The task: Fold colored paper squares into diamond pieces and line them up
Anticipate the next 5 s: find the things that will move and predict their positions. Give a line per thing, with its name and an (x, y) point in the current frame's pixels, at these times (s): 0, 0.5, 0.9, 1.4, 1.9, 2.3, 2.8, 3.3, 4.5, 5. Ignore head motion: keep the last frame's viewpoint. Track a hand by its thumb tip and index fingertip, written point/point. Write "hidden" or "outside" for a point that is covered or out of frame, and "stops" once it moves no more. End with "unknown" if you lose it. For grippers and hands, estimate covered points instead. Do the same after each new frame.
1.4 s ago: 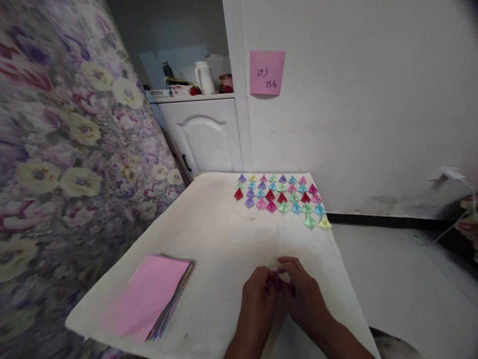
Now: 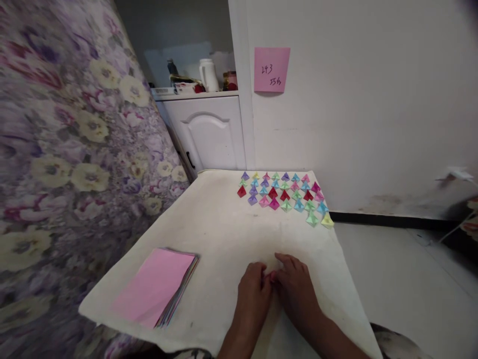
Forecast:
pink folded paper diamond: (270, 277) (272, 276) (273, 279) (273, 283) (277, 292) (279, 295) (275, 287) (280, 289) (277, 287) (277, 285)
left hand: (266, 275)/(269, 270) (258, 276)/(267, 273) (269, 279)/(272, 278) (265, 270)/(271, 277) (275, 287)/(278, 288) (283, 294)/(280, 284) (265, 275)/(272, 276) (265, 280)/(272, 279) (263, 278)/(272, 282) (265, 275)/(273, 280)
right hand: (279, 279)/(273, 282) (279, 275)/(274, 281) (280, 280)/(276, 284) (281, 279)/(276, 286) (280, 284)/(278, 291) (280, 285)/(281, 293) (281, 284)/(279, 288) (297, 275)/(289, 271) (285, 287)/(280, 292) (282, 282)/(281, 289)

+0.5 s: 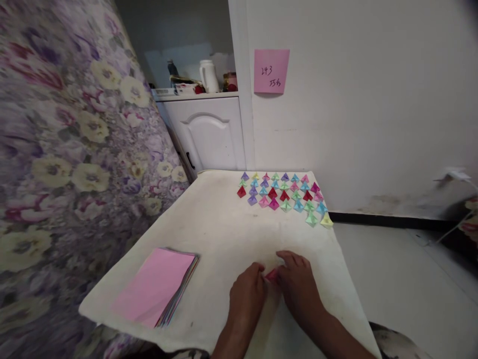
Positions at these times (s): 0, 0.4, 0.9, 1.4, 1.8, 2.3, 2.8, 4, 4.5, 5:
pink folded paper diamond: (272, 275) (273, 277) (273, 282) (277, 291) (278, 293) (275, 286) (280, 287) (277, 286) (277, 284) (286, 268)
left hand: (258, 275)/(266, 272) (269, 278)/(272, 277) (265, 269)/(271, 276) (274, 286)/(278, 286) (282, 293)/(280, 283) (265, 274)/(272, 275) (265, 279)/(272, 278) (263, 277)/(272, 281) (265, 274)/(273, 279) (267, 274)/(274, 279)
right hand: (279, 274)/(274, 280) (280, 279)/(275, 282) (281, 278)/(276, 285) (280, 283)/(278, 290) (280, 284)/(281, 292) (281, 283)/(278, 287) (297, 274)/(289, 270) (284, 286)/(279, 291) (282, 281)/(281, 288) (293, 265)/(292, 270)

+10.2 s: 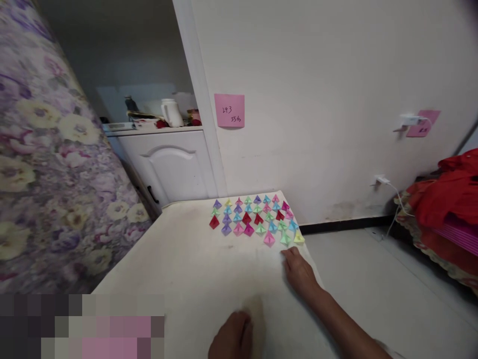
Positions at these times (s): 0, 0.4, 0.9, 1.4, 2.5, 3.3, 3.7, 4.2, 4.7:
pink folded paper diamond: (270, 239) (270, 239) (270, 239) (270, 239) (273, 233) stops
left hand: (247, 322)/(252, 326) (224, 326)/(231, 329) (242, 317)/(246, 317) (261, 278)/(261, 272) (274, 238)/(275, 241) (276, 238)/(277, 242) (277, 239)/(277, 241) (268, 239)/(270, 238) (286, 245)/(287, 238)
right hand: (286, 263)/(280, 257) (275, 279)/(268, 276) (283, 279)/(275, 277) (308, 236)/(306, 239) (314, 226)/(313, 226) (312, 226)/(310, 227) (311, 226)/(310, 227) (311, 232)/(309, 233) (308, 241)/(303, 237)

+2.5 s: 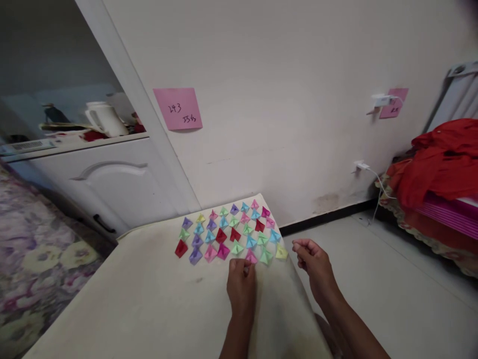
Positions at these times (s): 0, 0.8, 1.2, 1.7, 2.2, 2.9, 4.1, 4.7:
left hand: (250, 264)/(252, 267) (254, 263)/(256, 267) (256, 264)/(256, 266) (244, 266)/(246, 264) (266, 271)/(267, 261) (267, 262)/(269, 266) (252, 262)/(252, 259) (256, 271)/(257, 265)
right hand: (295, 245)/(294, 245) (292, 245)/(291, 246) (291, 246)/(291, 246) (293, 250)/(291, 251) (292, 260)/(286, 254) (290, 256)/(285, 255) (294, 262)/(289, 260) (281, 283)/(278, 285)

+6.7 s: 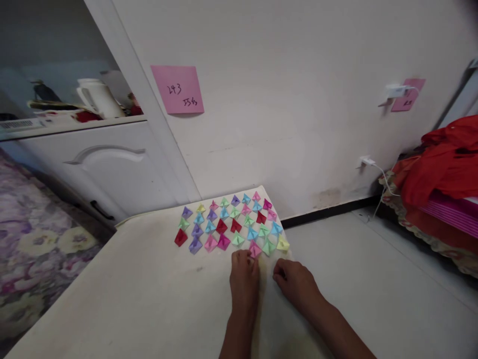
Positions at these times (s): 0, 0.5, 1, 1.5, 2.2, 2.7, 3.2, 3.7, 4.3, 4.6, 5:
left hand: (254, 259)/(254, 254) (255, 264)/(256, 257) (248, 295)/(248, 281) outside unknown
right hand: (280, 276)/(278, 278) (279, 278)/(277, 281) (266, 303)/(264, 307) (265, 335)/(264, 334) outside outside outside outside outside outside outside

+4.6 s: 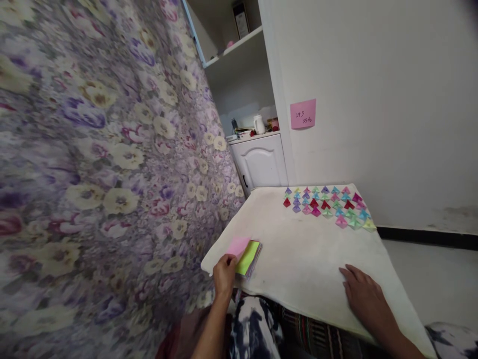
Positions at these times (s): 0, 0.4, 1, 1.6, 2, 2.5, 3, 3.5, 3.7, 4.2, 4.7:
pink paper sheet: (238, 249) (268, 249) (324, 282) (324, 301) (330, 308) (332, 318) (335, 326) (329, 331) (319, 322) (299, 303) (318, 306)
left hand: (234, 259)/(238, 261) (281, 269)/(285, 271) (325, 305)/(323, 293) (315, 286)/(312, 291) (326, 287)/(325, 282) (321, 285)/(321, 275) (333, 293)/(334, 284) (341, 303)/(336, 283) (331, 297)/(327, 278) (307, 277)/(300, 274) (326, 288)/(308, 269)
right hand: (348, 284)/(342, 271) (347, 280)/(342, 272) (342, 280)/(337, 269) (346, 291)/(336, 277) (351, 299)/(336, 281) (352, 311)/(332, 289) (350, 303)/(329, 282) (336, 314)/(332, 277) (335, 312)/(328, 277) (329, 320)/(318, 305) (335, 306)/(326, 300)

